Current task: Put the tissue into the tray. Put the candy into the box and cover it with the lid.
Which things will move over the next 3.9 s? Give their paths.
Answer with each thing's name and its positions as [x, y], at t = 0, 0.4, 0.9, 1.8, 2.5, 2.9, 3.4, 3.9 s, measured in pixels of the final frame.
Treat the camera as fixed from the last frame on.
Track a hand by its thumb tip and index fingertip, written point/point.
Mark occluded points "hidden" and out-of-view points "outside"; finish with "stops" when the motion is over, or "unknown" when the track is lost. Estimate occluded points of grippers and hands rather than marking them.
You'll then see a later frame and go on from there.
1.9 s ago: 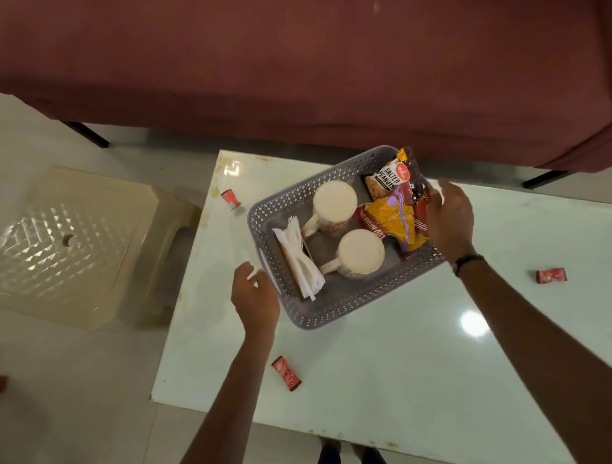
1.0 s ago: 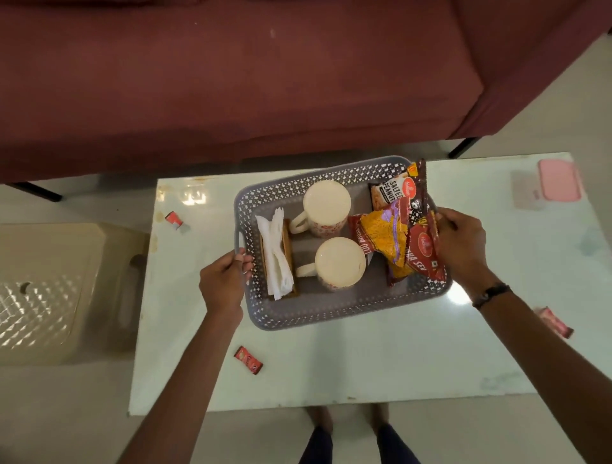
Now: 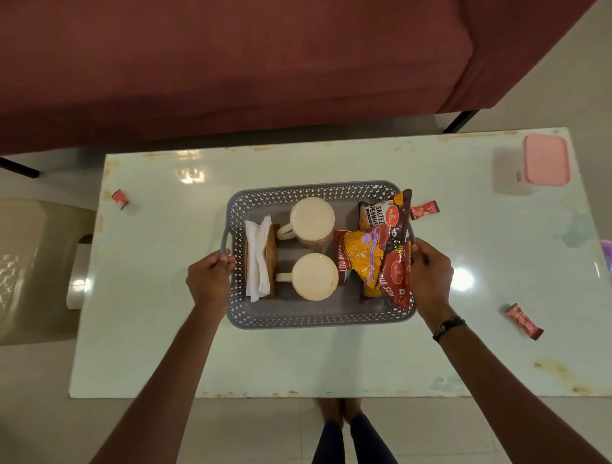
small clear plastic box: [536, 166] [536, 166] [536, 166] [523, 177] [500, 248] [477, 253] [462, 252] [464, 254]
pink plastic lid: [546, 160] [546, 160] [546, 160] [527, 171] [521, 240] [524, 236] [556, 251] [541, 247]
left hand: [224, 257]/[228, 253] [225, 256]/[233, 255] [341, 250]/[341, 227] [521, 211]/[516, 198] [502, 213]/[512, 228] [491, 215]/[500, 235] [491, 236]/[474, 236] [470, 241]/[454, 238]
right hand: [420, 245]/[407, 242] [416, 245]/[413, 239] [474, 264]/[471, 247] [522, 177]/[541, 153] [539, 242]/[526, 223] [546, 239]/[537, 216] [589, 244]/[562, 238] [550, 249]/[552, 244]

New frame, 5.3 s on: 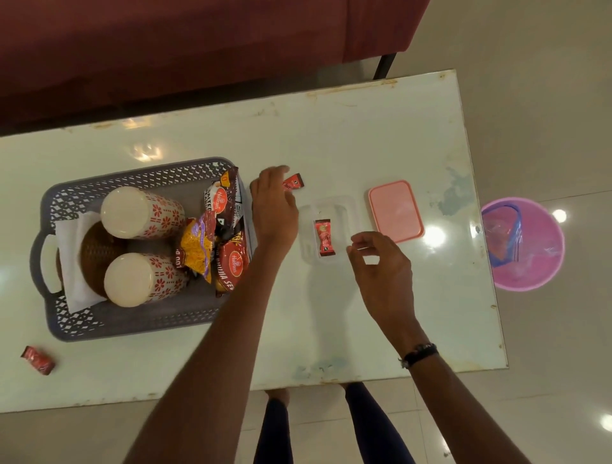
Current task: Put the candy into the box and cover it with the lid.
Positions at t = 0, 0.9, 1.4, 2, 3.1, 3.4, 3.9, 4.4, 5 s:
red wrapped candy: [290, 183] hidden hidden hidden hidden hidden hidden [334, 218] [334, 218]
red wrapped candy: [38, 360] [38, 360] [17, 361] [17, 311] outside outside [243, 245] [324, 238] [324, 238]
red wrapped candy: hidden outside outside outside outside outside [269, 249] [372, 235] [319, 221]
left hand: [285, 189]/[287, 167] [212, 255]/[214, 241] [17, 378]/[15, 372] outside outside outside [220, 258]/[214, 260] [313, 240]/[306, 233] [309, 240]/[302, 227]
right hand: [353, 246]/[355, 238] [264, 248]/[254, 245] [29, 338]/[22, 338] outside outside outside [250, 252]/[257, 242] [367, 237]/[366, 228] [378, 223]/[423, 195]

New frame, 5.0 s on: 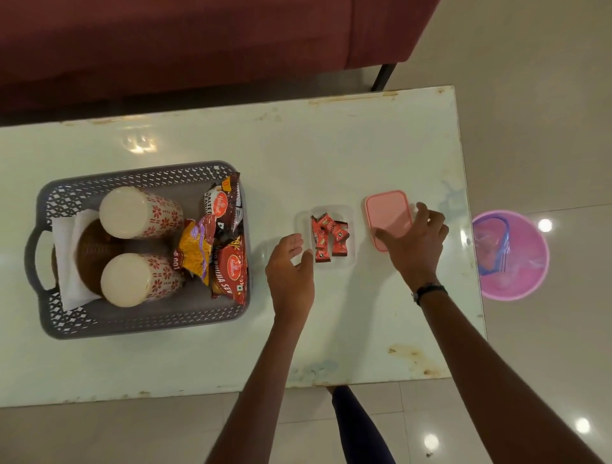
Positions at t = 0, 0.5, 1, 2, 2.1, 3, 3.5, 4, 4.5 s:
small clear plastic box: [329, 236] [330, 235] [329, 235] [323, 239] [324, 242] [318, 238] [271, 241] [269, 242] [259, 246]
pink plastic lid: [389, 219] [354, 230] [339, 229] [327, 235] [328, 239] [321, 235] [271, 238] [269, 239] [261, 243]
left hand: [306, 248]/[299, 234] [316, 253]/[308, 226] [313, 257]/[306, 231] [310, 245]/[308, 229] [307, 251]/[311, 235] [310, 244]/[308, 214] [299, 307]/[284, 273] [294, 307]/[281, 273] [210, 323]/[209, 293]
right hand: [373, 233]/[418, 207] [353, 245]/[366, 200] [313, 219]/[352, 197] [314, 228]/[337, 199] [311, 237]/[337, 198] [333, 258]/[343, 231] [289, 254]/[297, 230] [284, 259]/[295, 235] [291, 253]/[309, 240]

